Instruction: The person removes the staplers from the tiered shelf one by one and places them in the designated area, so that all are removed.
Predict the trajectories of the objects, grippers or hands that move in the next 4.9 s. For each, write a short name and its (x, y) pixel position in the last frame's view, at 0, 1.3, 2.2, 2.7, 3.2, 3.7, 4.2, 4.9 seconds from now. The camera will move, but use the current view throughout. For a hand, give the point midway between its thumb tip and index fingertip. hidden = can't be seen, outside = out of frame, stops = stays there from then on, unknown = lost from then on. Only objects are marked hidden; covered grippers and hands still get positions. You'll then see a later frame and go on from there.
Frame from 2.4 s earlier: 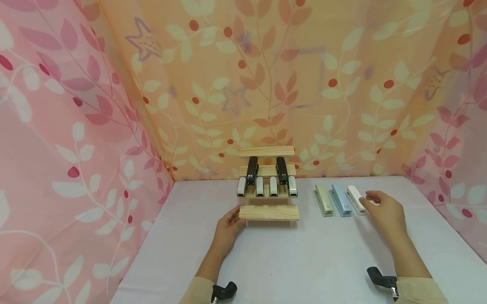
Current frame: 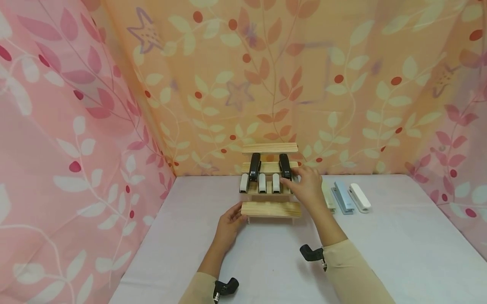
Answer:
black stapler: (285, 166) (287, 165) (311, 173) (339, 184) (359, 180) (383, 180) (382, 188) (379, 193)
right hand: (285, 175) (293, 169) (323, 180) (352, 192) (373, 188) (395, 187) (394, 193) (388, 199)

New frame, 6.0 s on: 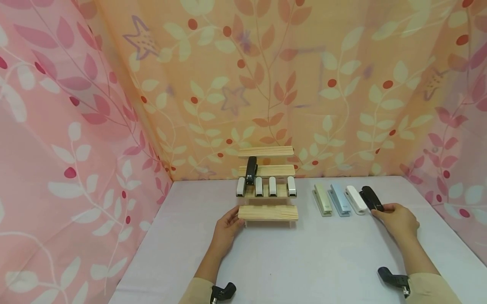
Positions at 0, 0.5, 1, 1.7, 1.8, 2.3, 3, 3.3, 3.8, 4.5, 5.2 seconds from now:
black stapler: (251, 170) (251, 170) (251, 170) (251, 170) (251, 170) (251, 170) (251, 170) (251, 170) (251, 169) (254, 168) (262, 167)
right hand: (381, 212) (381, 211) (381, 199) (322, 188) (312, 189) (271, 184) (251, 178) (249, 177) (249, 176) (255, 175) (268, 171)

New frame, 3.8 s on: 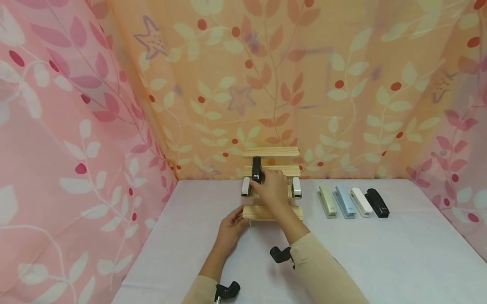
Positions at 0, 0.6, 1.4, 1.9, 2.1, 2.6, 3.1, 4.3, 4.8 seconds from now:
black stapler: (256, 169) (259, 168) (268, 167) (284, 170) (293, 176) (330, 181) (358, 182) (401, 186) (402, 191)
right hand: (254, 176) (260, 175) (274, 172) (293, 176) (303, 181) (343, 188) (372, 190) (414, 194) (412, 197)

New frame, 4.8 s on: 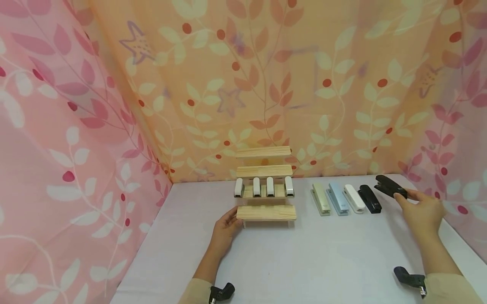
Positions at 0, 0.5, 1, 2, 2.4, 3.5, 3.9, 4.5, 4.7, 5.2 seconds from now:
black stapler: (391, 187) (389, 190) (388, 192) (386, 196) stops
right hand: (403, 192) (400, 193) (399, 200) (398, 211) (402, 204) (343, 193) (320, 190) (295, 192) (290, 193) (289, 192)

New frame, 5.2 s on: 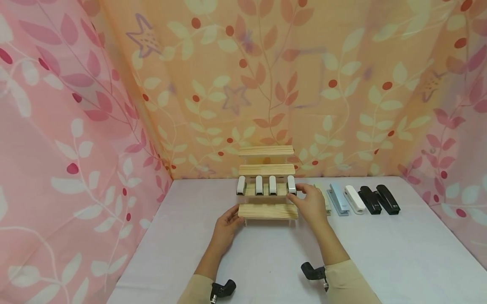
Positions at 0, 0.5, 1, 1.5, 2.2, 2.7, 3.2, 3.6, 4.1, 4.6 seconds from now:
small white stapler: (291, 185) (291, 185) (295, 185) (316, 193) (333, 204) (332, 213) (332, 219) (332, 222) stops
right hand: (291, 191) (290, 192) (295, 194) (317, 201) (334, 212) (335, 221) (334, 228) stops

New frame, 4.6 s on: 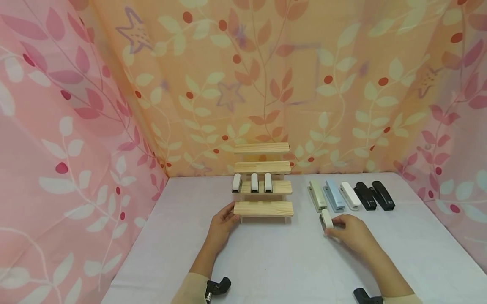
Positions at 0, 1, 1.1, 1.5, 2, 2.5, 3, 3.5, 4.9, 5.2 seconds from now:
small white stapler: (268, 182) (268, 182) (268, 182) (268, 182) (268, 182) (268, 182) (268, 183) (270, 183) (329, 193) (344, 200)
right hand: (330, 228) (284, 194) (281, 192) (273, 189) (267, 189) (266, 187) (268, 188) (271, 190) (333, 201) (349, 208)

